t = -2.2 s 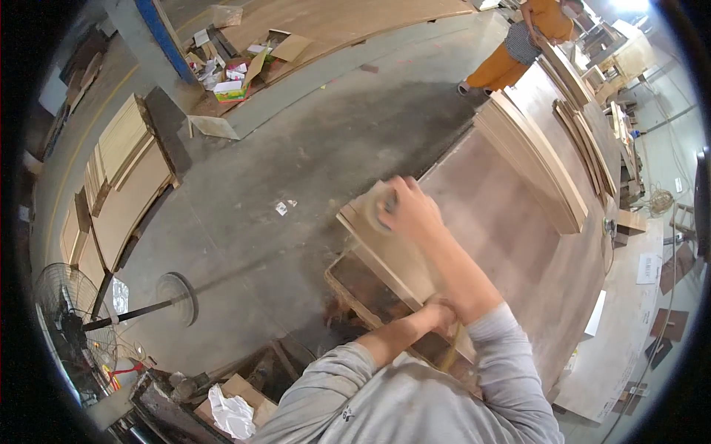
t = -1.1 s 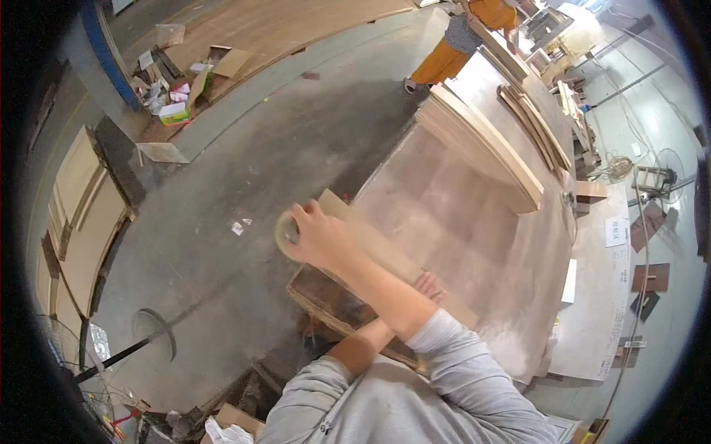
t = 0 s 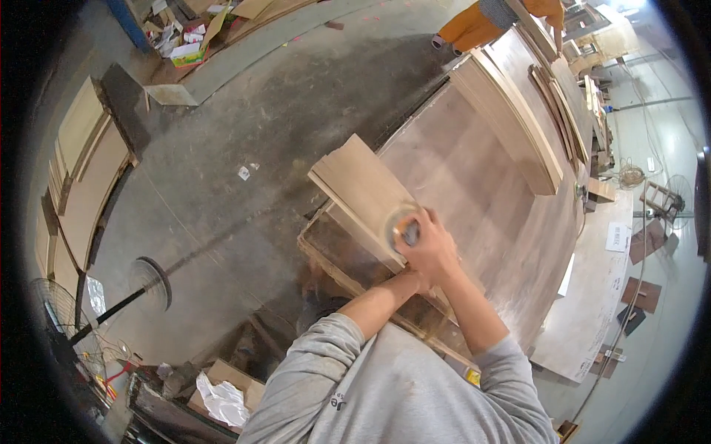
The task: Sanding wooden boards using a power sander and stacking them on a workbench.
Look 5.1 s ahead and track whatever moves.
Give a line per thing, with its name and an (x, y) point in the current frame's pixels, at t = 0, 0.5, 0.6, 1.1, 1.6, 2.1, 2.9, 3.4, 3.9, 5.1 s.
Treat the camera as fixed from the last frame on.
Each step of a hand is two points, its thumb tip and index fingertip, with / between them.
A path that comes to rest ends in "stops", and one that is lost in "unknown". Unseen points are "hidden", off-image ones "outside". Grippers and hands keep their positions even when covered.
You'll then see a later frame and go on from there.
orange and black power sander: (408, 231) (395, 223) (392, 214) (394, 215) (379, 210) (357, 139) (320, 178) (313, 182) (476, 200) (495, 325)
right hand: (398, 237)/(408, 220) (379, 223)/(385, 203) (381, 222)/(389, 198) (391, 220)/(396, 202) (375, 219)/(380, 200) (353, 137)/(365, 118) (318, 174)/(325, 149) (313, 178)/(322, 158) (473, 194)/(485, 182) (427, 303)/(449, 267)

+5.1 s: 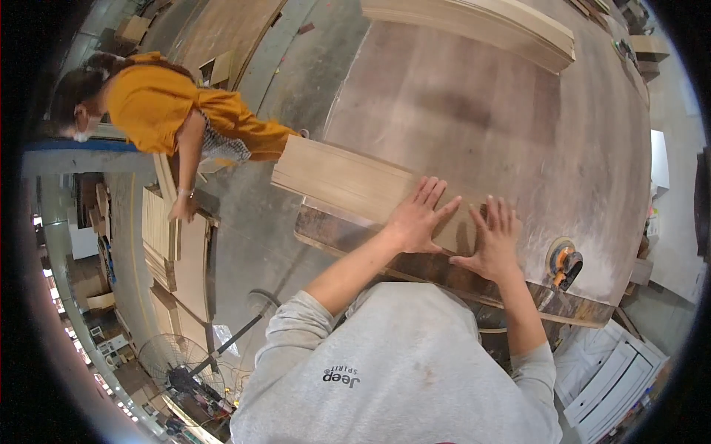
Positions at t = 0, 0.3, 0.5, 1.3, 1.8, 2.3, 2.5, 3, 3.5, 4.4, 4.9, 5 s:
bundle of pale wooden boards: (391, 198) (392, 198) (388, 199) (354, 202) (353, 192) (351, 207) (366, 202) (458, 100) (514, 40) (490, 31) stops
left hand: (439, 246)/(460, 195) (396, 214)/(401, 172) (316, 167)/(292, 137) (351, 210)/(359, 152) (349, 208)/(370, 157) (361, 221)/(357, 204) (389, 203)/(404, 192) (411, 63)/(431, 64) (443, 17)/(453, 25) (428, 41)/(436, 46) (433, 81)/(433, 84) (440, 81)/(429, 71)
right hand: (462, 256)/(472, 208) (461, 253)/(468, 205) (461, 251)/(468, 202) (465, 250)/(474, 198) (394, 224)/(392, 173) (391, 240)/(386, 188) (398, 227)/(392, 182) (595, 160)/(588, 135) (564, 81)/(560, 90) (549, 80)/(556, 78) (547, 119)/(551, 116) (545, 128)/(548, 128)

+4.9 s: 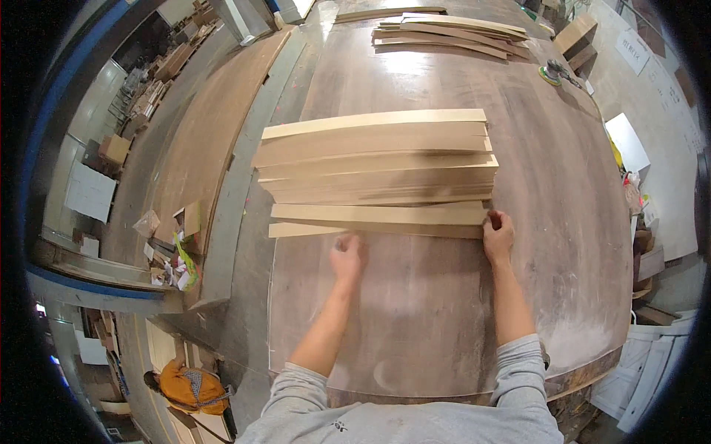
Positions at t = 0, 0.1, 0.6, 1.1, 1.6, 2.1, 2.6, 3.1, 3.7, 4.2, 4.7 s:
bundle of pale wooden boards: (375, 178) (375, 178) (375, 178) (390, 183) (382, 182) (380, 182) (377, 194) (378, 187) (375, 178) (375, 176) (387, 171)
thin pale wooden strip: (361, 228) (361, 228) (361, 228) (361, 228) (361, 228) (361, 228) (361, 228) (361, 228) (361, 228) (361, 228) (330, 226)
thin pale wooden strip: (378, 214) (378, 223) (384, 256) (384, 256) (384, 256) (384, 256) (384, 256) (384, 256) (384, 256) (384, 256) (376, 261)
thin brown wooden strip: (394, 230) (393, 236) (403, 263) stops
left hand: (356, 236)/(358, 236) (361, 237)/(350, 226) (327, 219)/(320, 207) (299, 209)/(279, 186) (292, 207)/(272, 186) (263, 174)/(275, 180) (263, 190)/(274, 191) (260, 190)/(272, 189) (256, 180)/(271, 175) (253, 180)/(269, 165) (307, 259)/(297, 227)
right hand: (487, 218)/(492, 210) (487, 229)/(491, 225) (491, 203)/(501, 193) (488, 203)/(496, 178) (484, 197)/(491, 172) (495, 155)/(493, 169) (500, 181)/(486, 186) (497, 173)/(484, 180) (497, 158)/(495, 158) (510, 164)/(491, 157) (462, 226)/(476, 201)

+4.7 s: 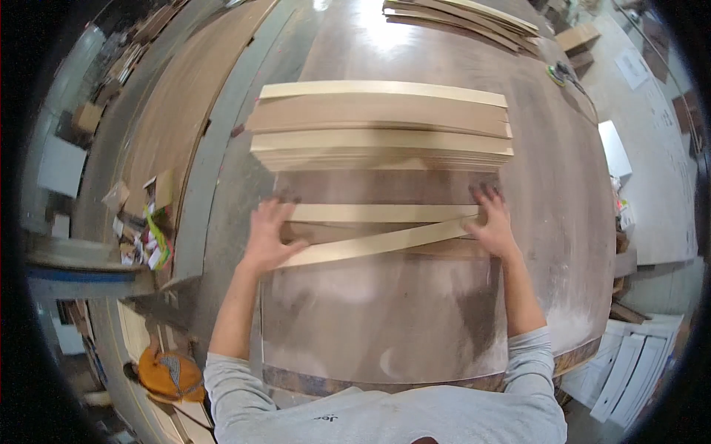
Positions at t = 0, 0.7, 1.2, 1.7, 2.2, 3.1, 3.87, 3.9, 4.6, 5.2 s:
thin pale wooden strip: (378, 212) (370, 224) (381, 193) (385, 140) hidden hidden hidden hidden hidden hidden
thin pale wooden strip: (378, 243) (375, 214) (384, 185) (382, 136) (377, 135) hidden hidden hidden hidden hidden
left hand: (302, 240)/(290, 203) (309, 229)/(310, 205) (299, 207)/(306, 174) (294, 155)/(301, 124) (251, 127)/(247, 122) (268, 234)/(272, 225) (451, 428)/(452, 420) (452, 428)/(453, 420) (475, 410)/(472, 403) (444, 426)/(440, 416)
right hand: (468, 212)/(481, 187) (454, 232)/(453, 208) (468, 204)/(463, 175) (465, 153)/(467, 128) (504, 114)/(518, 114) (533, 279)/(524, 264) outside outside outside outside

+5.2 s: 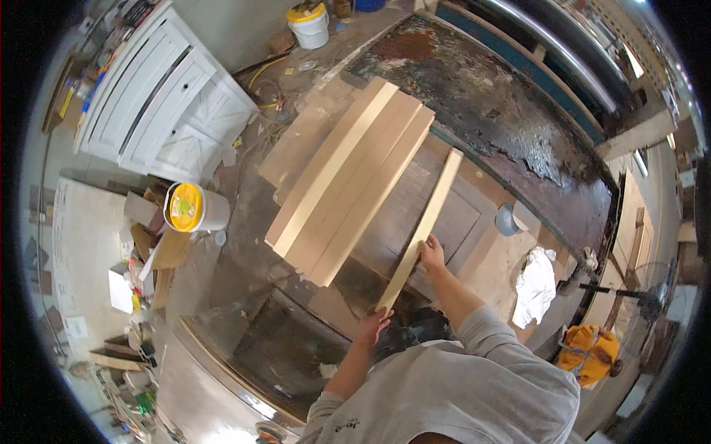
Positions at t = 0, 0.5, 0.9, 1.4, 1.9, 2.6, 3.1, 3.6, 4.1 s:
bundle of brown wooden boards: (372, 196) (372, 196) (376, 199) (399, 209) (428, 253) (358, 429) outside outside outside
left hand: (383, 303)/(382, 300) (314, 279)/(318, 275) (324, 278)/(324, 272) (366, 305)/(356, 290) (408, 355)/(378, 337) (443, 439)/outside outside outside outside
right hand: (420, 237)/(424, 230) (387, 205)/(397, 201) (372, 208)/(387, 202) (415, 180)/(398, 185) (452, 222)/(426, 218) (328, 397)/(299, 380) outside outside (331, 439)/(319, 430)

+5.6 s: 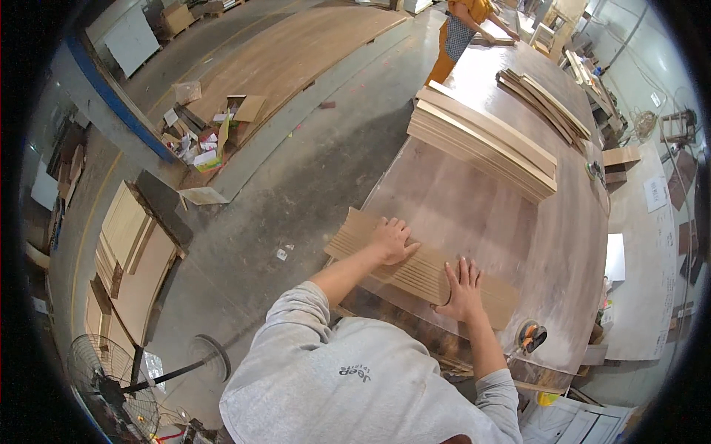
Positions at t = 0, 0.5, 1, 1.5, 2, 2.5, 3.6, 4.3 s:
left hand: (417, 245)/(403, 235) (337, 226)/(336, 218) (344, 211)/(348, 206) (351, 215)/(353, 210) (379, 265)/(380, 228) (374, 283)/(391, 237) (419, 292)/(426, 257) (323, 204)/(331, 208)

